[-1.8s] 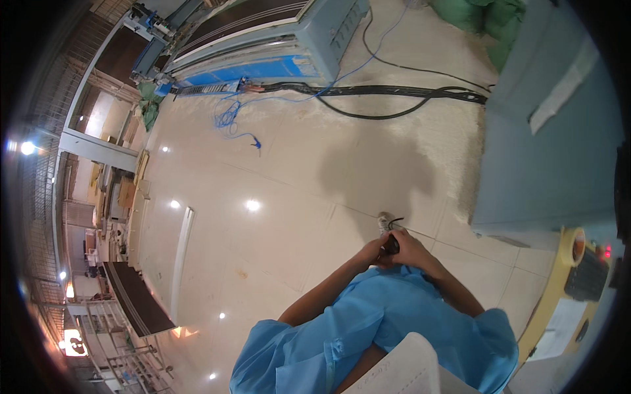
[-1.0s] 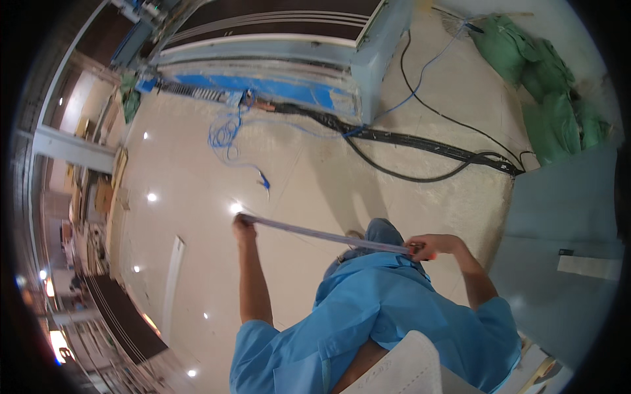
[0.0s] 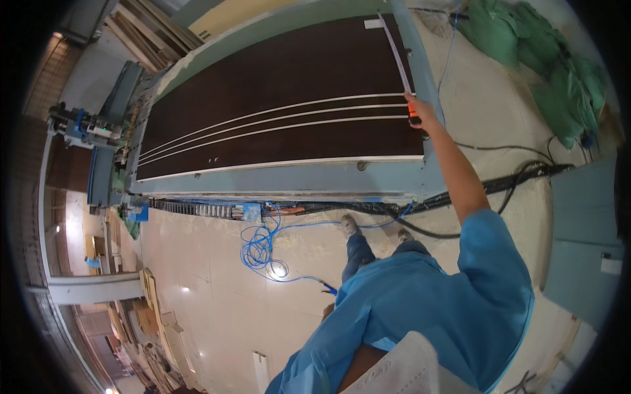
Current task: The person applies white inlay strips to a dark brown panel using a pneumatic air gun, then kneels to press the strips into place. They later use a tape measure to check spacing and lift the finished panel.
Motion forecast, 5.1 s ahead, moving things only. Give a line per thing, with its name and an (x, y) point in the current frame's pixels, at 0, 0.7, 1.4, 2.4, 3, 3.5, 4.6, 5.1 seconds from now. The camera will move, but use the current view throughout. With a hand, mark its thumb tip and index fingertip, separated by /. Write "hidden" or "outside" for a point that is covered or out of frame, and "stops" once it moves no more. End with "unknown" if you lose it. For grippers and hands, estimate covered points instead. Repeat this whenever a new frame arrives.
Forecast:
orange and black tape measure: (414, 115) (419, 157) (425, 210) (406, 209) (421, 225) (324, 176) (436, 144) (439, 146)
left hand: (334, 297)/(338, 298) (315, 206)/(317, 207) (309, 212)/(309, 214) (350, 209)/(355, 209) (263, 157)/(267, 158) (222, 171)/(224, 169) (270, 189)/(275, 189) (294, 203)/(298, 202)
right hand: (404, 96)/(409, 107) (414, 138)/(417, 148) (413, 206)/(432, 204) (395, 204)/(401, 208) (419, 226)/(416, 223) (301, 176)/(309, 176) (428, 153)/(426, 135) (434, 156)/(431, 139)

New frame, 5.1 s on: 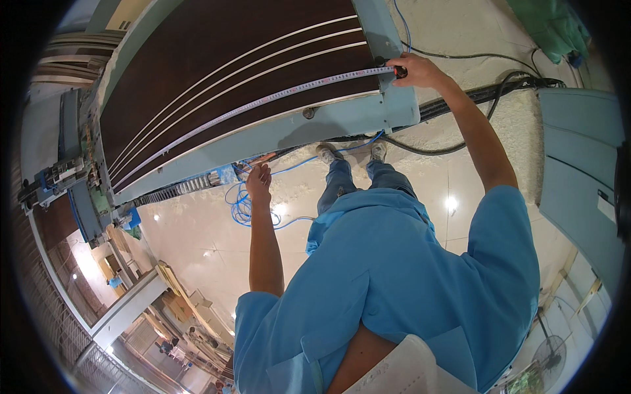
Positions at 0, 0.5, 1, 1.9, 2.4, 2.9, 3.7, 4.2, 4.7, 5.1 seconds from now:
orange and black tape measure: (400, 71) (398, 72) (383, 126) (414, 235) (508, 241) (569, 300) hidden hidden hidden hidden
left hand: (255, 167)/(260, 163) (263, 177)/(267, 175) (256, 154)/(257, 147) (260, 119)/(266, 120) (519, 217)/(513, 221) (515, 172)/(505, 170) (491, 223)/(488, 220) (491, 189)/(484, 188) (473, 259)/(472, 257) (441, 300)/(443, 296)
right hand: (396, 84)/(389, 63) (393, 84)/(388, 63) (369, 134)/(367, 125) (418, 252)/(413, 237) (524, 242)/(519, 232) (571, 299)/(571, 300) (560, 215)/(557, 213) (540, 193)/(537, 192) (523, 157)/(521, 156) (485, 229)/(486, 228)

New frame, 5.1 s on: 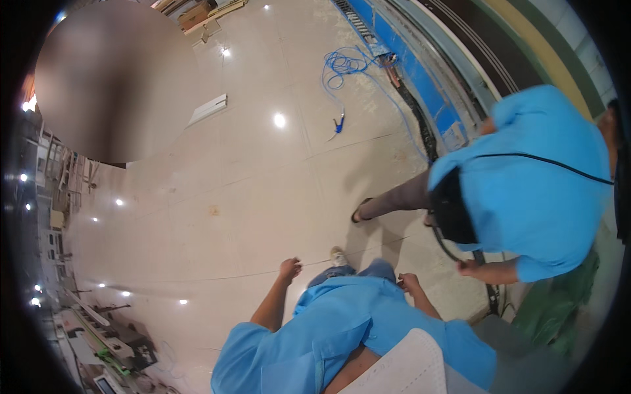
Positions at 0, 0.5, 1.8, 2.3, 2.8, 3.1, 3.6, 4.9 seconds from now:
dark brown panel with three white stripes: (478, 44) (478, 44) (478, 44) (478, 44) (478, 44) outside outside outside
left hand: (298, 255)/(301, 258) (274, 142)/(278, 145) unknown
right hand: (401, 274)/(399, 278) (377, 207)/(377, 211) outside outside outside outside outside outside

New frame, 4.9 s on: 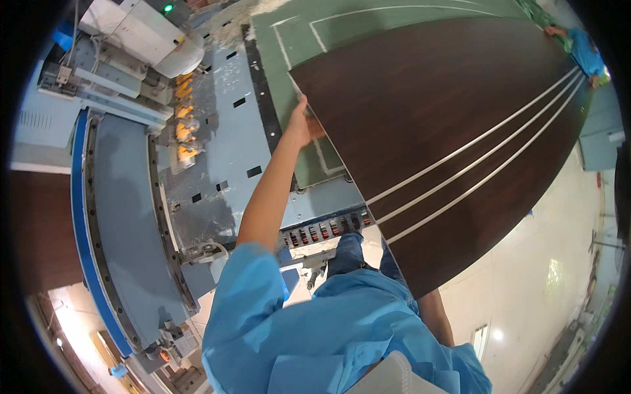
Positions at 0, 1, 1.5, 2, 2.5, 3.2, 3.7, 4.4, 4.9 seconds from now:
dark brown panel with three white stripes: (454, 133) (520, 208) (527, 274) (509, 333) (488, 364) outside outside outside outside
left hand: (304, 96)/(311, 116) (346, 131)/(355, 142) (390, 213)/(392, 215) (388, 308)/(393, 302) (383, 366)/(388, 362) outside outside outside outside
right hand: (447, 235)/(424, 222) (466, 347)/(483, 322) (461, 361)/(473, 349) outside/(459, 391) outside outside outside outside outside

